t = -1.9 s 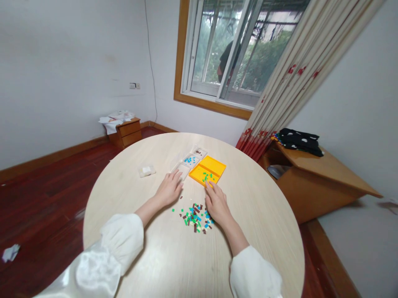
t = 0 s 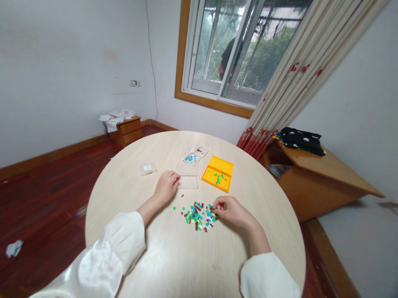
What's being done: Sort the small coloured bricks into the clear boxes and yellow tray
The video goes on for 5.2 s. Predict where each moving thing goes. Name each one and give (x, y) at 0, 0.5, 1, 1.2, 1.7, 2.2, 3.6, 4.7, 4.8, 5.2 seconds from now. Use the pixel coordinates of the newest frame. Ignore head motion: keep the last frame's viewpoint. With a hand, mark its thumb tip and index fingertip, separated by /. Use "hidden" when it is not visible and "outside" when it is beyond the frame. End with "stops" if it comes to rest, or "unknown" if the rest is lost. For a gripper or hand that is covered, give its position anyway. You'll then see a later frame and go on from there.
small clear lidded box: (148, 169) (148, 169) (148, 169) (148, 169) (148, 169) (148, 169) (152, 169) (186, 194) stops
left hand: (178, 179)/(181, 180) (178, 180)/(182, 177) (183, 184)/(185, 183) (192, 192)/(193, 193) (202, 203)/(202, 204) (186, 185)/(187, 186) (150, 173)/(149, 166) (191, 197)/(186, 188) (190, 197)/(186, 187) (191, 201)/(186, 185)
right hand: (217, 211)/(213, 213) (217, 214)/(213, 217) (216, 213)/(214, 217) (211, 208)/(211, 211) (199, 201)/(199, 203) (209, 199)/(209, 202) (212, 204)/(212, 207) (195, 198)/(189, 194) (194, 197)/(189, 194) (194, 199)/(189, 201)

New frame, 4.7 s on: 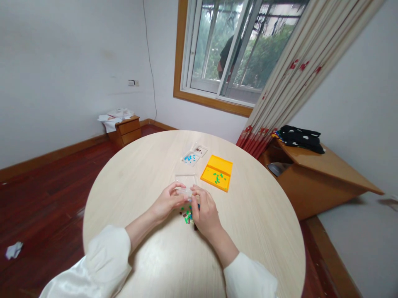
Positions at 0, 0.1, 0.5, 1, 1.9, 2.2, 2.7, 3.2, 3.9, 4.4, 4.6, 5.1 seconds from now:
small clear lidded box: (185, 194) (185, 194) (185, 195) (189, 197) (188, 194) (178, 181) (151, 169) stops
left hand: (190, 197)/(185, 188) (189, 197)/(185, 187) (190, 201)/(185, 185) (191, 204)/(188, 183) (188, 196)/(184, 191) (177, 184)/(172, 179) (150, 173)/(147, 170) (150, 168)/(150, 167) (181, 188)/(183, 188) (189, 206)/(191, 208) (192, 215)/(195, 217) (189, 214)/(193, 218)
right hand: (194, 198)/(188, 194) (193, 197)/(188, 194) (193, 199)/(188, 201) (198, 199)/(192, 200) (195, 201)/(190, 192) (202, 195)/(202, 182) (214, 204)/(209, 206) (220, 201)/(216, 203) (213, 208)/(213, 209) (209, 199)/(208, 200) (209, 207)/(204, 209) (215, 220)/(207, 223)

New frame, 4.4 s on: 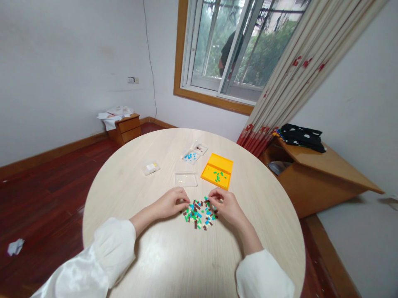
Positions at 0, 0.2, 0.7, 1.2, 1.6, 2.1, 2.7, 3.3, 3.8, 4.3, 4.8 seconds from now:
left hand: (189, 205)/(191, 207) (192, 213)/(195, 216) (189, 212)/(193, 217) (187, 199)/(189, 202) (182, 184)/(179, 185) (190, 196)/(190, 195) (183, 186)/(187, 184) (182, 169)/(188, 168) (183, 192)/(186, 194) (182, 195)/(185, 197) (197, 222)/(200, 212)
right hand: (209, 198)/(208, 199) (209, 206)/(204, 207) (215, 218)/(207, 221) (212, 216)/(204, 215) (209, 208)/(206, 214) (197, 196)/(192, 196) (199, 195)/(191, 191) (207, 193)/(200, 191) (211, 200)/(205, 200) (210, 199)/(205, 196) (202, 208)/(200, 207)

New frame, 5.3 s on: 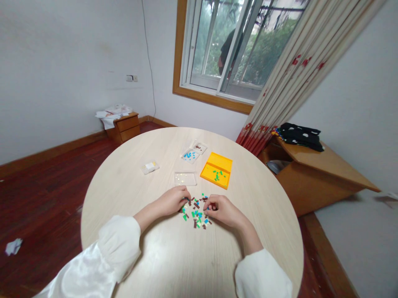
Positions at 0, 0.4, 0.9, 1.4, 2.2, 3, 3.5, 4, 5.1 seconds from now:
left hand: (186, 200)/(192, 202) (186, 204)/(190, 207) (187, 200)/(189, 203) (195, 198)/(198, 199) (191, 189)/(191, 190) (176, 180)/(180, 175) (177, 175)/(178, 173) (182, 182)/(183, 184) (182, 204)/(185, 208)
right hand: (206, 212)/(204, 213) (207, 212)/(204, 214) (202, 196)/(202, 198) (198, 195)/(196, 196) (197, 198)/(193, 193) (195, 200)/(192, 197) (197, 198)/(194, 197) (200, 199)/(196, 198) (210, 214)/(206, 215)

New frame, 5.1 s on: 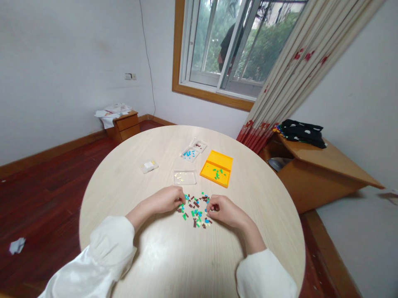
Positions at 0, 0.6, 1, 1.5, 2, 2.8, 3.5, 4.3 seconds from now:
left hand: (182, 203)/(185, 208) (179, 199)/(183, 204) (193, 194)/(191, 194) (192, 196)/(197, 195) (171, 169)/(177, 169) (183, 176)/(183, 176) (197, 198)/(196, 202) (190, 184)/(183, 192)
right hand: (210, 213)/(206, 215) (206, 207)/(205, 209) (205, 199)/(205, 202) (199, 197)/(195, 196) (201, 195)/(198, 196) (200, 209)/(196, 211) (200, 199)/(198, 203) (198, 225)/(197, 223)

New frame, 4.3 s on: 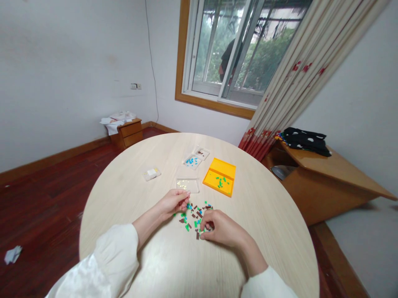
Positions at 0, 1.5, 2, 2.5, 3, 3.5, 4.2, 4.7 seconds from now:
left hand: (194, 192)/(186, 201) (191, 201)/(191, 197) (197, 208)/(200, 208) (186, 193)/(184, 196) (188, 196)/(188, 197) (189, 197)/(195, 200) (181, 194)/(186, 185) (182, 186)/(184, 177)
right hand: (201, 237)/(201, 234) (211, 226)/(204, 230) (207, 209)/(205, 210) (216, 241)/(206, 238) (212, 228)/(208, 228) (210, 208)/(206, 210) (206, 207)/(201, 206) (203, 209)/(198, 209)

